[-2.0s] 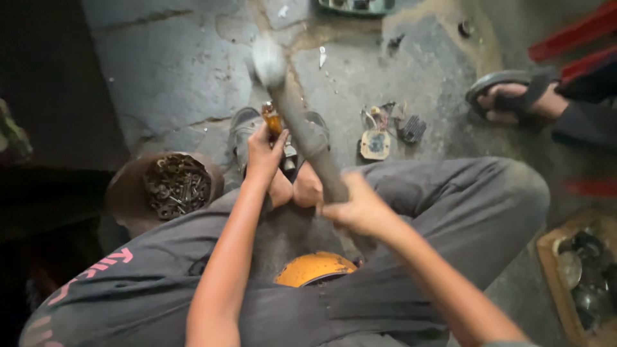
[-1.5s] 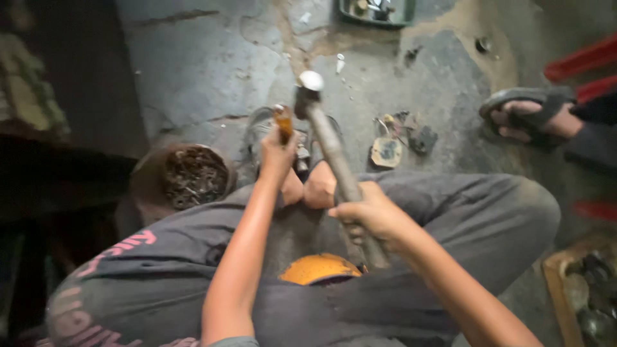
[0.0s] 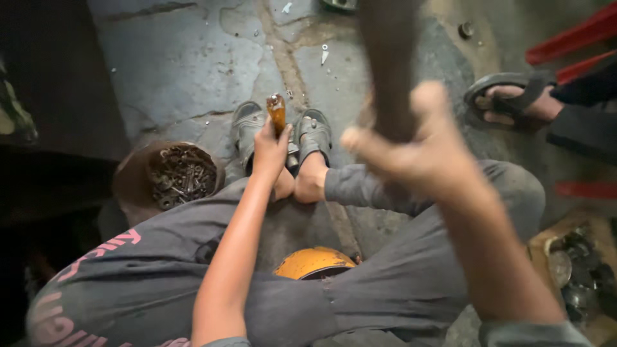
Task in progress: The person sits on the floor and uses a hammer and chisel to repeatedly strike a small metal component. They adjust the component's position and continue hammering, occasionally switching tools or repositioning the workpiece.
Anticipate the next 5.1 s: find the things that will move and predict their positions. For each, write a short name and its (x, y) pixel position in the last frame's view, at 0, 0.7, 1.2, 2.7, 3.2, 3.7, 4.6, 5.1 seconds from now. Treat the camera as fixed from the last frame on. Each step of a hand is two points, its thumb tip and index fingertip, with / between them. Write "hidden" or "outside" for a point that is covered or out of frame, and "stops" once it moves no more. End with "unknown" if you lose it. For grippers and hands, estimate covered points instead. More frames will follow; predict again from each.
wooden-handled hammer: (390, 63) (310, 86) (363, 44) (355, 174) (370, 179) (368, 179) (370, 184) (372, 184)
amber-handled screwdriver used as a chisel: (279, 125) (282, 124) (283, 125) (305, 95) (318, 176) (245, 101) (240, 145) (246, 113)
left hand: (290, 125)/(280, 113) (292, 129)/(282, 111) (292, 130)/(283, 113) (306, 79)/(298, 76) (332, 160)/(324, 167) (222, 20)/(229, 45) (254, 144)/(243, 138) (265, 121)/(254, 111)
right hand: (351, 157)/(369, 153) (337, 187)/(343, 174) (341, 169)/(351, 150) (346, 195)/(350, 202) (360, 187)/(366, 201) (359, 187)/(361, 193) (359, 187)/(361, 194) (363, 186)/(367, 193)

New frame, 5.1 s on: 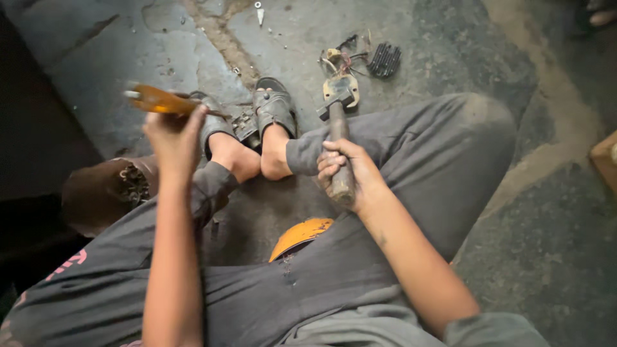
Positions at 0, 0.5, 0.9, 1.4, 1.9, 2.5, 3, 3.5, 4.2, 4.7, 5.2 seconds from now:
wooden-handled hammer: (339, 138) (338, 141) (335, 142) (319, 144) (276, 80) (263, 135) (243, 147) (270, 154) (234, 186) (238, 159) (221, 172)
amber-handled screwdriver used as a chisel: (181, 106) (207, 115) (212, 121) (217, 122) (222, 124) (221, 119) (218, 125) (192, 124) stops
left hand: (203, 108)/(190, 101) (227, 115)/(218, 111) (233, 118)/(225, 118) (244, 121)/(234, 121) (249, 119)/(242, 116) (252, 115)/(241, 113) (255, 117)/(249, 114) (261, 147)/(282, 138) (236, 194)/(253, 184) (246, 171)/(261, 171) (217, 182)/(249, 179)
right hand: (329, 143)/(336, 150) (331, 144)/(339, 153) (330, 147)/(338, 157) (316, 162)/(329, 170) (293, 189)/(306, 178) (282, 200)/(294, 193) (273, 215)/(276, 200) (278, 223)/(286, 208) (262, 245)/(263, 242) (265, 225)/(262, 225) (261, 234)/(260, 226)

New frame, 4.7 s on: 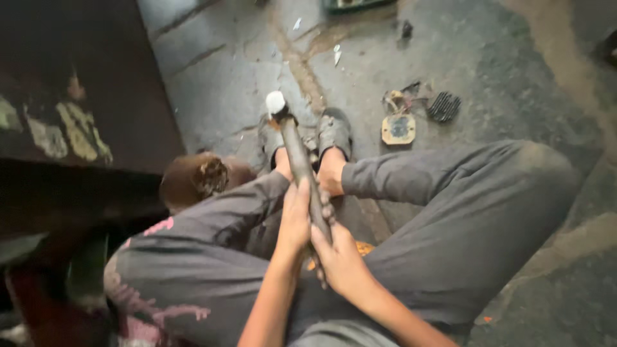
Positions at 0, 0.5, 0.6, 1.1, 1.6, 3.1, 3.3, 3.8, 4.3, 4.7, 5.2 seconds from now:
wooden-handled hammer: (301, 169) (286, 176) (251, 146) (312, 178) (351, 180) (344, 176) (302, 125) (328, 162) (251, 73) (312, 145) (337, 162)
amber-handled screwdriver used as a chisel: (276, 125) (276, 125) (276, 125) (276, 125) (278, 130) (281, 120) (281, 120) (281, 120) (281, 120) (281, 120) (287, 111)
left hand: (306, 179)/(318, 182) (282, 184)/(307, 187) (244, 177)/(280, 176) (308, 187)/(327, 198) (276, 112)/(259, 106) (332, 165)/(343, 171) (315, 151)/(332, 158) (337, 180)/(347, 188) (251, 125)/(284, 128) (321, 169)/(334, 178) (283, 63)/(276, 71)
right hand: (313, 230)/(309, 231) (310, 236)/(308, 230) (292, 231)/(294, 212) (329, 240)/(325, 244) (349, 244)/(362, 244) (355, 221)/(347, 237) (329, 194)/(320, 184) (343, 216)/(332, 225) (291, 161)/(289, 128) (326, 200)/(326, 205) (330, 204)/(340, 207)

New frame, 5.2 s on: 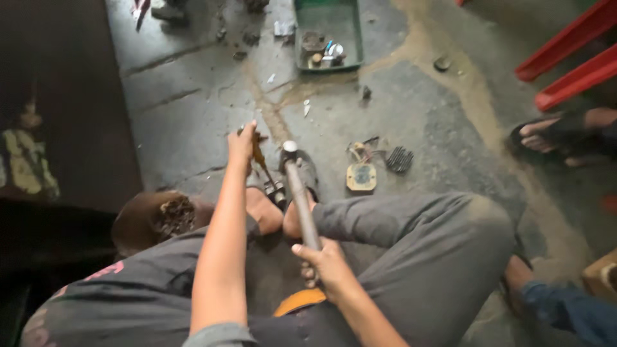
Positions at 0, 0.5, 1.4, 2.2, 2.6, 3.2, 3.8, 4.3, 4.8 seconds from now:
wooden-handled hammer: (303, 207) (347, 196) (338, 209) (325, 217) (324, 215) (323, 209) (299, 217) (286, 213) (272, 195)
amber-handled screwdriver used as a chisel: (258, 157) (270, 211) (238, 189) (286, 123) (280, 144) (254, 188) (280, 255) (265, 229) (277, 222)
left hand: (255, 114)/(248, 120) (272, 206)/(272, 208) (190, 177)/(207, 185) (277, 96)/(271, 103) (264, 110)/(260, 125) (236, 159)/(236, 162) (278, 196)/(291, 179) (280, 191)/(297, 193) (252, 156)/(272, 159)
right hand: (295, 248)/(305, 251) (332, 235)/(336, 241) (332, 239)/(340, 246) (319, 260)/(328, 262) (318, 250)/(326, 256) (314, 223)/(322, 229) (298, 297)/(296, 262) (276, 306)/(300, 260) unknown

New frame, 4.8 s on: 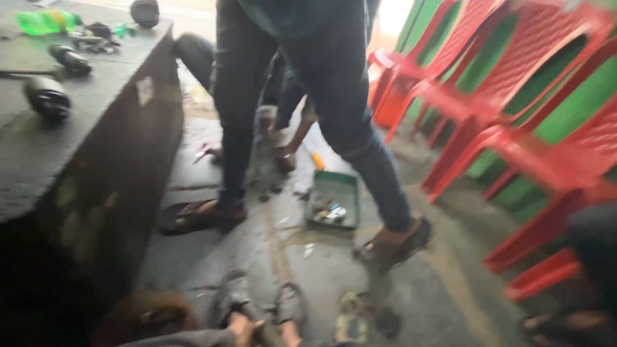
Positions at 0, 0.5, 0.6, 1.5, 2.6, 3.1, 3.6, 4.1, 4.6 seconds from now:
wooden-handled hammer: (265, 333) (306, 340) (308, 322) (167, 319) (334, 326) (378, 324) (388, 325) (394, 327) (394, 335)
amber-handled screwdriver used as a chisel: outside outside outside outside outside (238, 345) (221, 334) (216, 330) (235, 312)
small metal component: hidden hidden hidden (287, 313) (277, 314) (270, 314) (264, 329) (278, 318) (284, 313)
left hand: (260, 284)/(277, 293) (281, 311)/(298, 313) (278, 302)/(293, 307) (163, 326)/(170, 293) (265, 304)/(263, 288) (276, 317)/(268, 311) (266, 332)/(260, 328) (279, 334)/(273, 295) (305, 305)/(295, 304)

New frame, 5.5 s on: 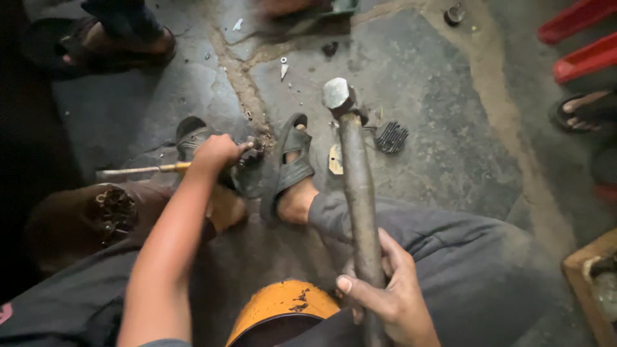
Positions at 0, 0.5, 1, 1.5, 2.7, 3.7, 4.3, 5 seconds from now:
wooden-handled hammer: (359, 193) (348, 193) (359, 193) (340, 182) (340, 174) (291, 140) (274, 54) (265, 146)
amber-handled screwdriver used as a chisel: (172, 168) (207, 157) (177, 154) (159, 331) (203, 126) (226, 118) (235, 125) (228, 125)
small metal component: (253, 151) (264, 152) (247, 160) (239, 161) stops
left hand: (250, 148)/(230, 147) (263, 164)/(269, 147) (239, 161)/(244, 157) (67, 205)/(167, 202) (209, 121)/(190, 107) (238, 115)/(226, 102) (248, 121)/(237, 113) (243, 120)/(233, 116)
right hand: (340, 279)/(347, 234) (333, 275)/(339, 238) (337, 273)/(344, 234) (327, 244)/(331, 213) (326, 212)/(338, 198) (287, 204)/(299, 191) (258, 130)/(285, 121) (269, 190)/(290, 173)

